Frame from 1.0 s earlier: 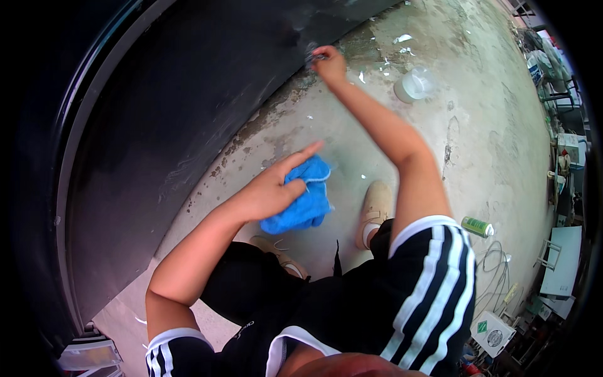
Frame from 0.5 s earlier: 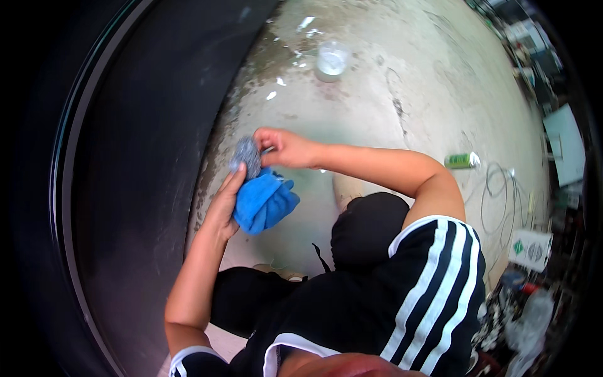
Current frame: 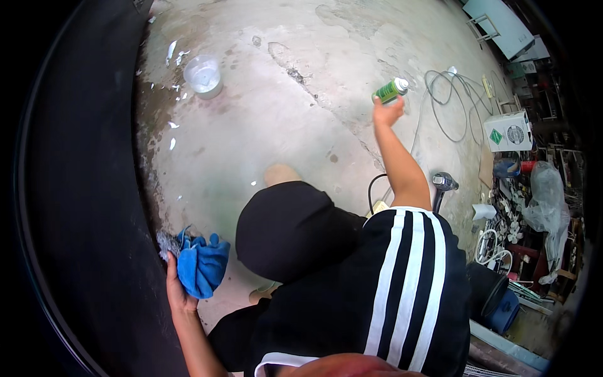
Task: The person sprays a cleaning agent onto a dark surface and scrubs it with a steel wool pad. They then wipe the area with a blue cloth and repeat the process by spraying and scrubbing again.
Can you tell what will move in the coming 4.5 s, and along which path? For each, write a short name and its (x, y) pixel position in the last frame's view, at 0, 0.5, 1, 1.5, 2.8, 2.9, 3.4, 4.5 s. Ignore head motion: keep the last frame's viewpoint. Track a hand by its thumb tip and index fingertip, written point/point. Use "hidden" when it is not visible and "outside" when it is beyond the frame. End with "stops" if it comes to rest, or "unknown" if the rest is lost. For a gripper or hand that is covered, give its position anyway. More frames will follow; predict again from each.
blue cloth: (202, 266) (204, 274) (204, 270) (203, 280) (213, 297) (213, 296) (212, 293) (207, 286)
steel wool pad: (167, 245) (177, 252) (176, 247) (174, 265) (180, 294) (180, 294) (180, 291) (178, 269)
green spray can: (389, 91) (395, 93) (273, 41) (151, 115) (169, 165) (170, 167) (169, 164) (104, 184)
left hand: (167, 252)/(189, 246) (176, 257)/(191, 252) (175, 255)/(190, 246) (173, 271)/(185, 263) (180, 300)/(192, 291) (180, 300)/(192, 291) (179, 296)/(190, 287) (176, 273)/(185, 264)
right hand: (371, 97)/(398, 96) (394, 85)/(417, 83) (313, 32)/(348, 11) (164, 115)/(163, 83) (173, 175)/(162, 156) (175, 177)/(163, 159) (176, 171)/(165, 154) (135, 176)/(117, 158)

